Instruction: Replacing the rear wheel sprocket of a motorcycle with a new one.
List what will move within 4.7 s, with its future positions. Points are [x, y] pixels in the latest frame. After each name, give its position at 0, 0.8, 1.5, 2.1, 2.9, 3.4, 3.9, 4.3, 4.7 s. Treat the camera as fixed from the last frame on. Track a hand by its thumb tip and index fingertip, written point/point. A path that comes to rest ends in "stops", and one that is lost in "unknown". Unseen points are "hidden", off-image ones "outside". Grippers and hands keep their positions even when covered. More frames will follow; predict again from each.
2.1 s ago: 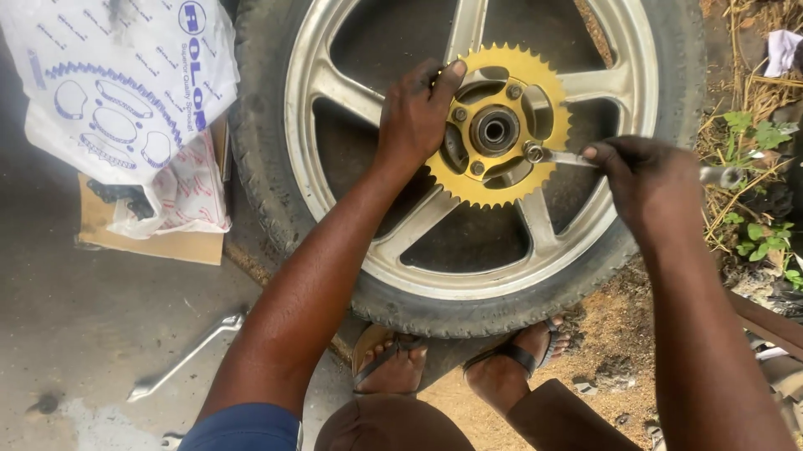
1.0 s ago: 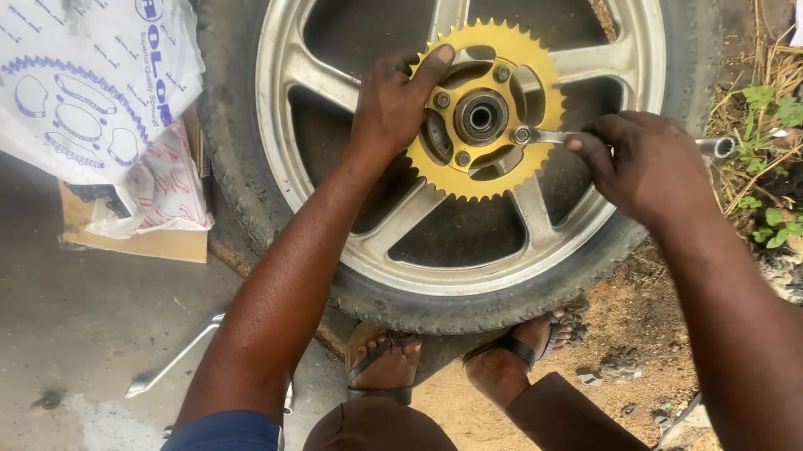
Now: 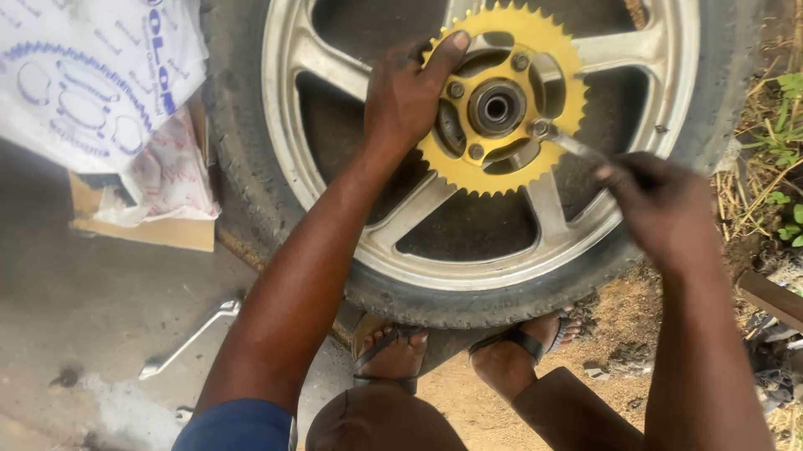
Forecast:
steel double-ended ring spanner: [624, 172] [563, 212] [547, 216] [689, 43] [637, 75] [636, 115] [649, 114] [666, 110] [365, 221]
left hand: [461, 42]/[452, 56] [473, 41]/[444, 39] [479, 52]/[439, 49] [439, 188]/[390, 146] [553, 188]/[526, 70] [559, 179]/[503, 55] [567, 222]/[528, 129] [515, 246]/[514, 193] [367, 205]/[387, 232]
right hand: [589, 179]/[614, 177] [537, 216]/[559, 242] [534, 218]/[559, 246] [622, 49]/[651, 44] [603, 102]/[661, 100] [625, 116]/[644, 137] [650, 102]/[667, 129] [696, 88]/[677, 118] [654, 299]/[654, 298]

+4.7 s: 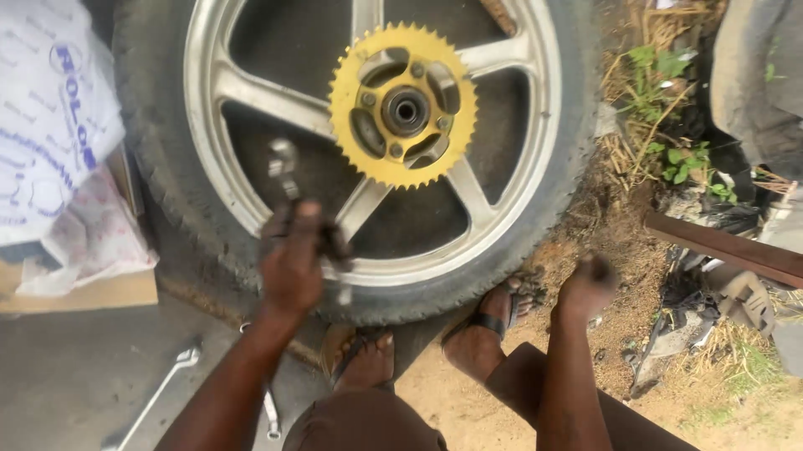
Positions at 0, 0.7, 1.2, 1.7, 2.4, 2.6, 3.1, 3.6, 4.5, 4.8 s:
steel double-ended ring spanner: [310, 222] [228, 232] [231, 222] [229, 215] [230, 217] [233, 211] [230, 213] [233, 212] [336, 232] [308, 234]
dark greasy rag: hidden [587, 149] [491, 113] [493, 68] [310, 178] [420, 6] [412, 28] [382, 52] [325, 219] [310, 223]
left hand: [308, 205]/[333, 231] [226, 196]/[252, 215] [230, 189]/[245, 204] [228, 183]/[249, 205] [233, 188]/[244, 209] [238, 187]/[250, 209] [231, 182]/[247, 197] [235, 183]/[247, 200] [330, 233]/[328, 215] [280, 218]/[290, 201]
right hand: [587, 260]/[587, 260] [629, 143]/[629, 135] [513, 119]/[522, 111] [495, 76]/[498, 69] [340, 182]/[308, 163] [418, 62]/[403, 43] [414, 54]/[402, 34] [399, 64]/[379, 31] [356, 226]/[343, 221] [321, 277]/[324, 247]

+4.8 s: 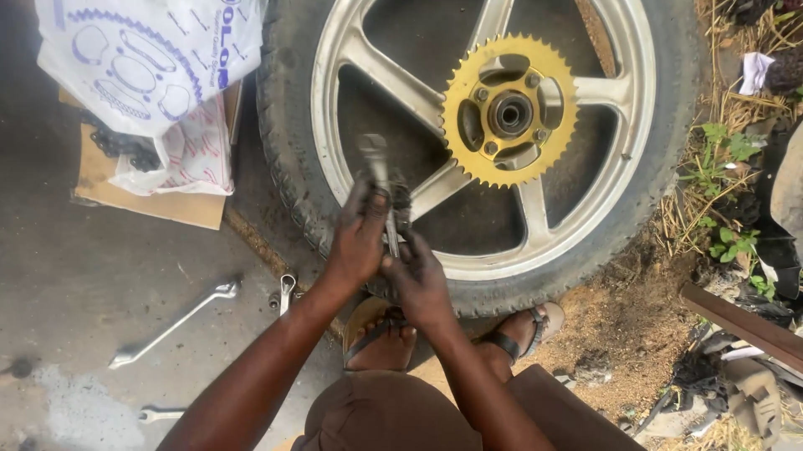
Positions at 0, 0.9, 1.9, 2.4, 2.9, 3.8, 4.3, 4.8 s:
steel double-ended ring spanner: [388, 213] [568, 164] [550, 194] [548, 200] [616, 116] [590, 100] [576, 61] [620, 78]
dark greasy rag: [398, 203] [371, 181] hidden hidden hidden hidden hidden hidden
left hand: [375, 192]/[382, 178] [365, 190]/[374, 166] [486, 61]/[444, 61] [474, 57]/[444, 63] [519, 49]/[475, 64] [556, 48]/[509, 56] unknown
right hand: [387, 257]/[392, 229] [569, 182]/[569, 161] [528, 193]/[560, 201] [535, 198]/[563, 213] [620, 112]/[628, 126] [567, 120]/[610, 105] [594, 89]/[620, 86] [615, 82]/[632, 77]

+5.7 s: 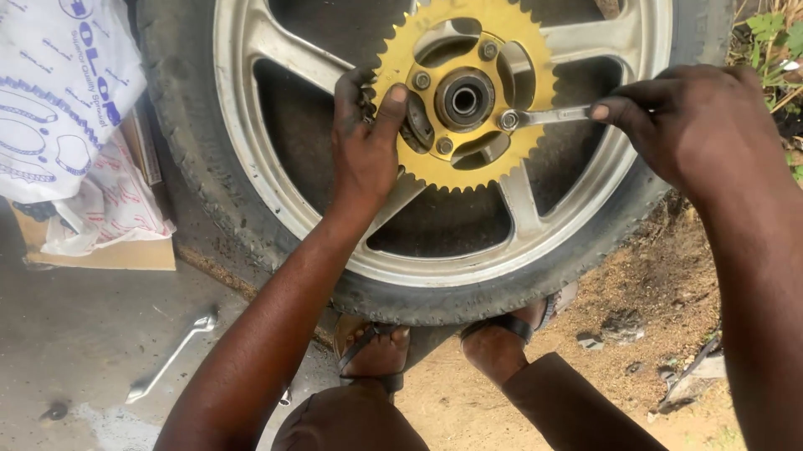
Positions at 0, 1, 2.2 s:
steel double-ended ring spanner: [609, 111] [606, 169] [546, 31]
left hand: [402, 93]/[371, 66] [485, 183]/[473, 143] [414, 21]/[406, 28]
right hand: [600, 119]/[627, 119] [594, 158]/[626, 196] [554, 25]/[579, 13]

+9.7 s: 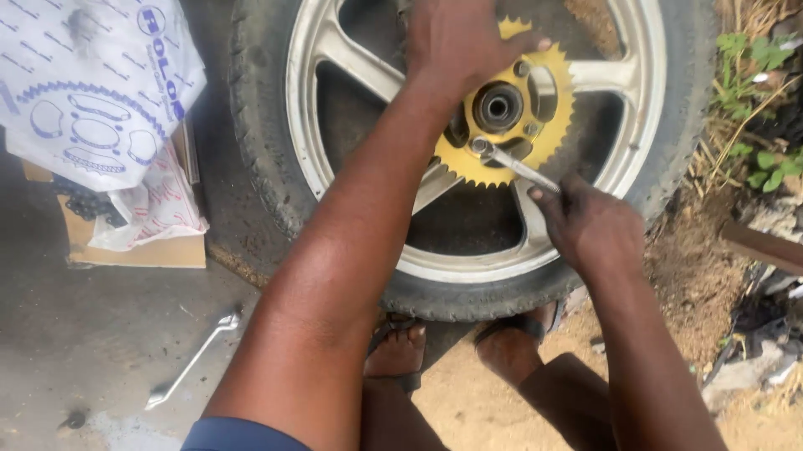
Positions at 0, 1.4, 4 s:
steel double-ended ring spanner: [552, 189] [657, 83] [597, 84]
left hand: [543, 33]/[482, 21] outside [568, 4]/[519, 11]
right hand: [533, 184]/[562, 201] [663, 73]/[670, 92] [587, 104]/[625, 86]

